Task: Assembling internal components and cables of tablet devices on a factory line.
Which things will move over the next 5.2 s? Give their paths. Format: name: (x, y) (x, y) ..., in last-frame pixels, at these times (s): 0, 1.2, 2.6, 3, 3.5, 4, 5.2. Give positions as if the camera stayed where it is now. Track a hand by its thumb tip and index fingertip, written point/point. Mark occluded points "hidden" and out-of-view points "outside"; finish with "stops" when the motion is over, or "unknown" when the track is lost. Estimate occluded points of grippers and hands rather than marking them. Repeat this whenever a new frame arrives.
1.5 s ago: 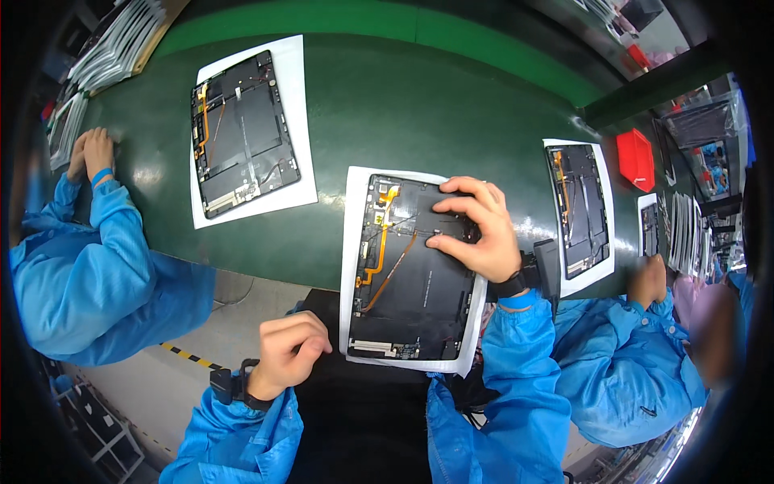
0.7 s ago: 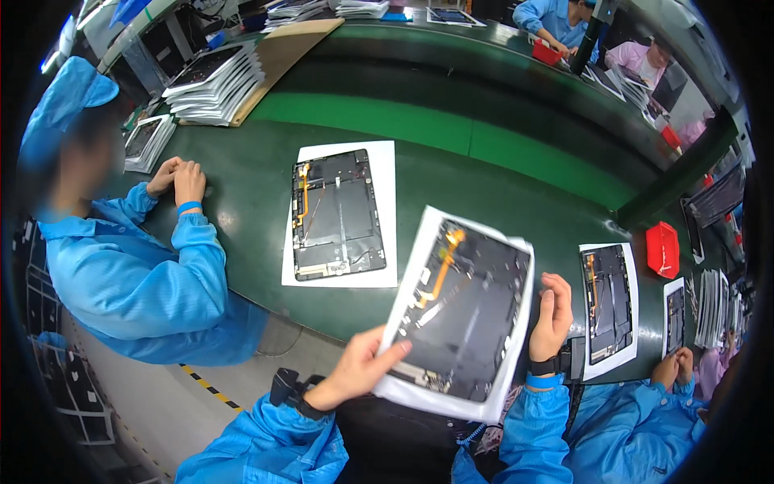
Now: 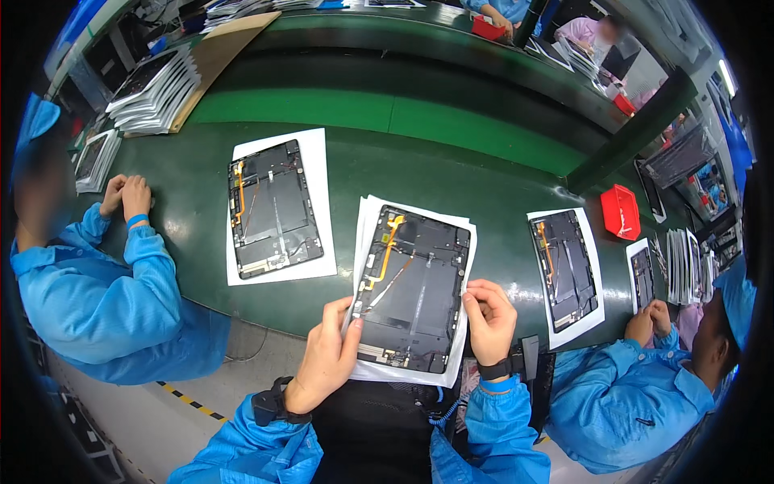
black tablet housing: (411, 288) (436, 310) (283, 216) stops
white protective sheet: (410, 290) (430, 313) (283, 229) (284, 219) stops
black tablet housing: hidden hidden (411, 304) (411, 304) (404, 302) (427, 343) (436, 339)
left hand: (361, 327)/(352, 306) (387, 342)/(381, 294) (244, 219)/(250, 217) (281, 320)/(285, 307) (352, 363)/(362, 354) (378, 407)/(385, 402) (388, 376)/(402, 376)
right hand: (467, 299)/(467, 296) (487, 322)/(508, 283) (466, 450)/(539, 390) outside/(643, 483) outside (433, 325)/(442, 310) (443, 341)/(453, 330)

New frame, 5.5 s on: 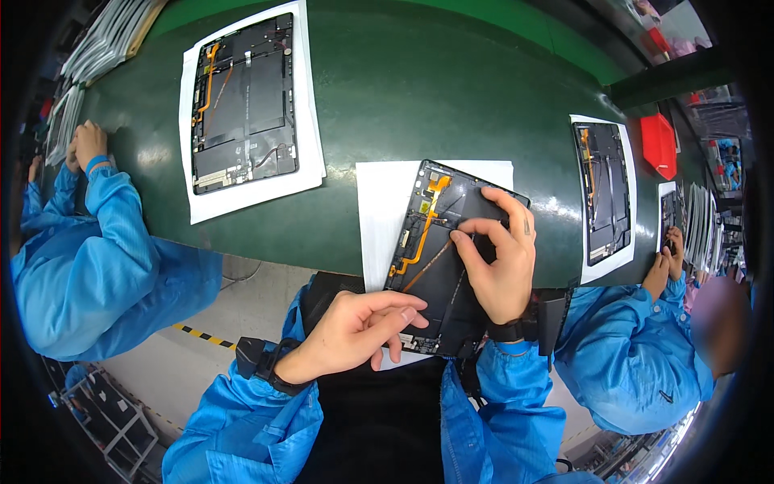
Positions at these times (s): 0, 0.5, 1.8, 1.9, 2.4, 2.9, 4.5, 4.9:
copper flex cable: (428, 264) (433, 268) (419, 274) (422, 274) (416, 282) (418, 283) (443, 252) (443, 252)
white backing strip: hidden hidden (419, 274) (420, 273) (478, 261) hidden hidden hidden
left hand: (405, 315)/(422, 310) (423, 283)/(437, 283) (407, 304)/(420, 292) (407, 303)/(420, 292) (388, 311)/(406, 304) (399, 311)/(406, 306) (400, 339)/(420, 281) (399, 339)/(423, 278)
right hand: (461, 241)/(471, 230) (443, 291)/(449, 283) (432, 294)/(434, 283) (433, 291)/(436, 281) (494, 265)/(503, 261) (532, 316)/(535, 311) (461, 241)/(471, 238) (461, 239)/(471, 238)

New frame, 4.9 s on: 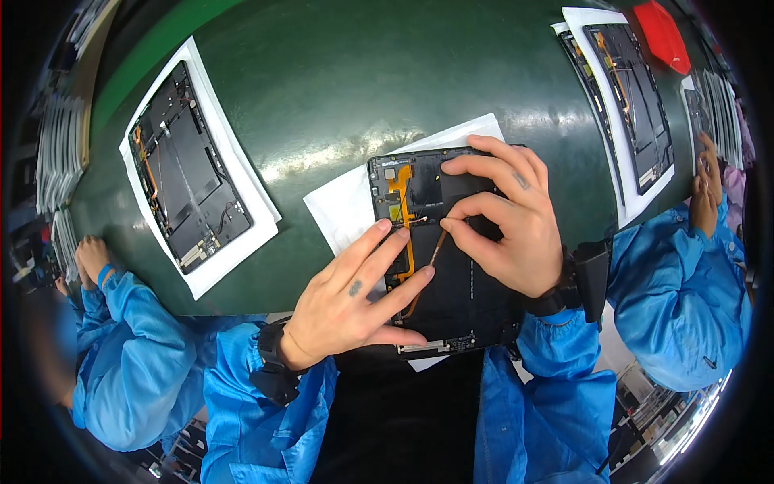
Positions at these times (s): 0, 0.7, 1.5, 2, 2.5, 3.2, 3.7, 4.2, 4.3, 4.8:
copper flex cable: (434, 255) (425, 261) (424, 269) stops
black flex cable: (472, 283) (472, 283) (460, 345) (464, 345) (466, 350) (451, 397) (480, 383) (474, 295) (474, 277) (465, 269)
white backing strip: hidden hidden hidden (460, 318) (457, 321) (525, 273) hidden hidden hidden hidden
left hand: (422, 344)/(427, 278) (425, 274)/(441, 229) (460, 342)/(477, 330) (453, 358)/(465, 341) (455, 366)/(469, 349) (423, 420)/(441, 419) (463, 399)/(469, 388) (438, 333)/(444, 303) (438, 332)/(445, 301) (441, 359)/(465, 327)
right hand: (459, 224)/(468, 222) (475, 218)/(475, 206) (466, 348)/(464, 350) (470, 342)/(473, 336) (480, 347)/(475, 346) (572, 246)/(579, 245) (498, 363)/(496, 363) (491, 257)/(492, 246) (488, 240)/(489, 226) (474, 213)/(481, 207)

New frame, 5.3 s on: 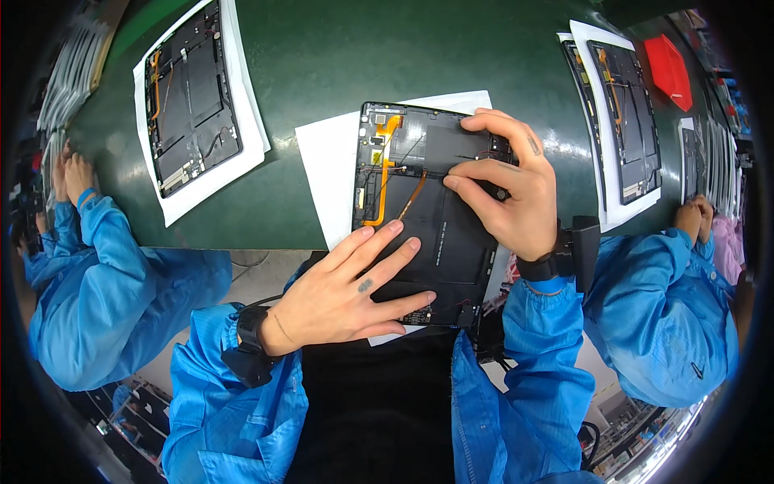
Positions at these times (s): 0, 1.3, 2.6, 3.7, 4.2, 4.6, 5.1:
black tablet housing: (429, 215) (429, 215) (354, 65) (339, 11) (340, 19) stops
white protective sheet: (406, 214) (406, 214) (360, 82) (341, 27) (342, 36) stops
black tablet housing: (626, 120) (626, 120) (626, 120) (621, 116) (630, 118) (594, 106) (448, 228)
white protective sheet: (620, 122) (620, 122) (620, 122) (613, 117) (622, 117) (575, 107) (440, 222)
black flex cable: (441, 237) (438, 220) (350, 12) stops
left hand: (401, 338)/(433, 304) (433, 239)/(439, 184) (287, 116)/(294, 109) (276, 96)/(251, 58) (546, 244)/(550, 212) (558, 171)/(553, 147) (397, 296)/(407, 271)
right hand: (459, 187)/(461, 176) (471, 161)/(464, 139) (519, 150)/(517, 130) (611, 211)/(615, 202) (628, 204)/(634, 204) (572, 247)/(592, 237) (476, 220)/(482, 204)

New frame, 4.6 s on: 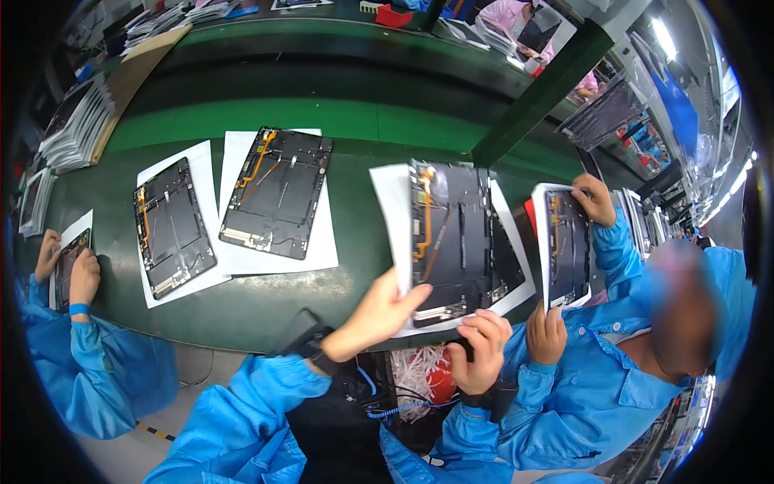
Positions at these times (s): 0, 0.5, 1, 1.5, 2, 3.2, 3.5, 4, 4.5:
black tablet housing: (451, 243) (350, 345) (350, 348) (347, 342) stops
white protective sheet: (435, 248) (343, 341) (340, 345) (338, 337) stops
copper flex cable: (435, 248) (435, 248) (330, 361) (332, 373) (326, 375) (314, 370) (310, 368) (318, 361) (321, 349)
white backing strip: hidden hidden hidden (333, 366) (330, 367) (343, 342) (431, 336) hidden hidden
left hand: (425, 295)/(424, 280) (319, 398)/(325, 381) (303, 400)/(297, 397) (335, 381)/(355, 378) (327, 391)/(335, 383) (314, 392)/(323, 386) (312, 389)/(320, 386) (321, 373)/(326, 373) (316, 379)/(321, 359)
right hand: (448, 345)/(459, 333) (367, 336)/(369, 325) (347, 330)/(347, 323) (347, 388)/(344, 380) (340, 390)/(334, 374) (360, 340)/(360, 335) (450, 346)/(450, 341) (341, 369)/(328, 348) (345, 347)/(339, 336)

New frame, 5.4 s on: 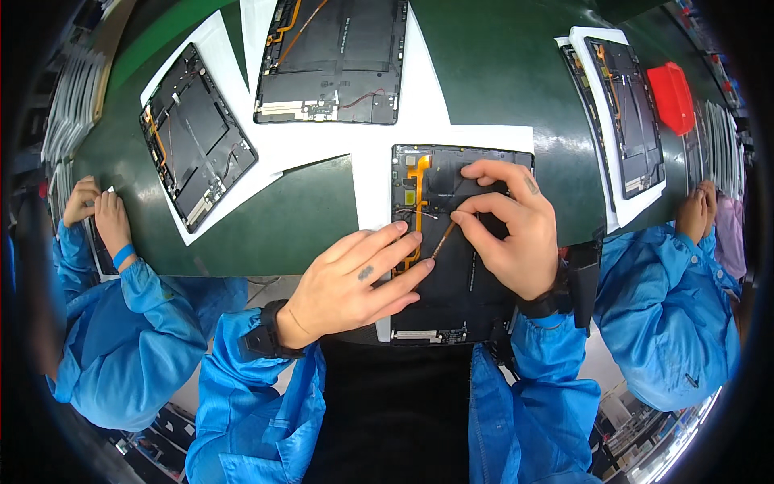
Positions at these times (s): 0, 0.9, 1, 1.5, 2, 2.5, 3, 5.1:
copper flex cable: (440, 244) (445, 232) (443, 238) (432, 263) stops
black flex cable: (472, 272) (472, 272) (472, 272) (472, 272) (478, 318) (480, 320) (483, 339) (470, 255)
white backing strip: hidden hidden hidden hidden (478, 305) (476, 298) (500, 301) hidden
left hand: (407, 299)/(428, 272) (434, 283)/(451, 232) (440, 271)/(459, 221) (432, 290)/(444, 261) (464, 333)/(476, 315) (464, 341)/(480, 315) (460, 359)/(478, 340) (448, 352)/(465, 313)
right hand: (465, 222)/(471, 211) (468, 215)/(474, 205) (486, 214)/(493, 201) (495, 236)/(505, 226) (474, 330)/(484, 311) (492, 320)/(490, 314) (522, 285)/(527, 280) (484, 202)/(487, 194)

